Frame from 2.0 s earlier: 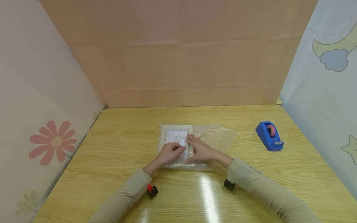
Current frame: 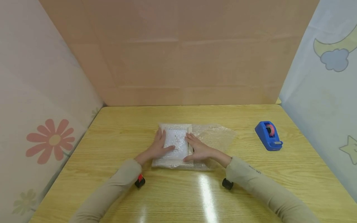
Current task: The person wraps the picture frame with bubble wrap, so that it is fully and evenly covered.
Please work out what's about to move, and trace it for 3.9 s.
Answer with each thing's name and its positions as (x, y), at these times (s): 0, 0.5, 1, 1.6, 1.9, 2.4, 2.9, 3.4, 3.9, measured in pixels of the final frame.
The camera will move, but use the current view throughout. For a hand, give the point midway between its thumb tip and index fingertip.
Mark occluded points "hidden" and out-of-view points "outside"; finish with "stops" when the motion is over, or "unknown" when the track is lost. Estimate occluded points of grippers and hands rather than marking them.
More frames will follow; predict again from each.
right hand: (186, 149) (186, 149) (187, 148) (188, 147) (198, 140) (233, 127) (236, 131) (235, 123) (215, 111)

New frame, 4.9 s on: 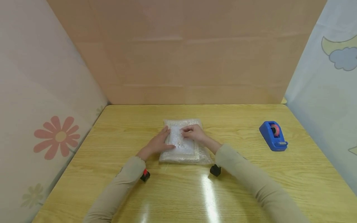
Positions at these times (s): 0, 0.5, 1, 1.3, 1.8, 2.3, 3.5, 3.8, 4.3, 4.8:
right hand: (184, 134) (181, 137) (186, 139) (190, 135) (199, 131) (193, 127) (185, 137) unknown

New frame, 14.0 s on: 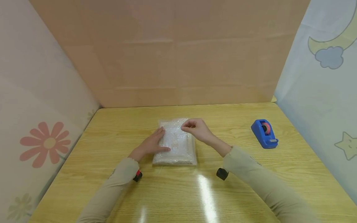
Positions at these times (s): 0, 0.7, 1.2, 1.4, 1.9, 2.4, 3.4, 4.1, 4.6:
piece of clear tape: (181, 129) (166, 135) (167, 139) (167, 141) (169, 140) (170, 139) (170, 141) hidden hidden
right hand: (184, 130) (168, 134) (168, 139) (169, 140) (171, 140) (174, 138) (173, 143) (172, 144) (174, 140)

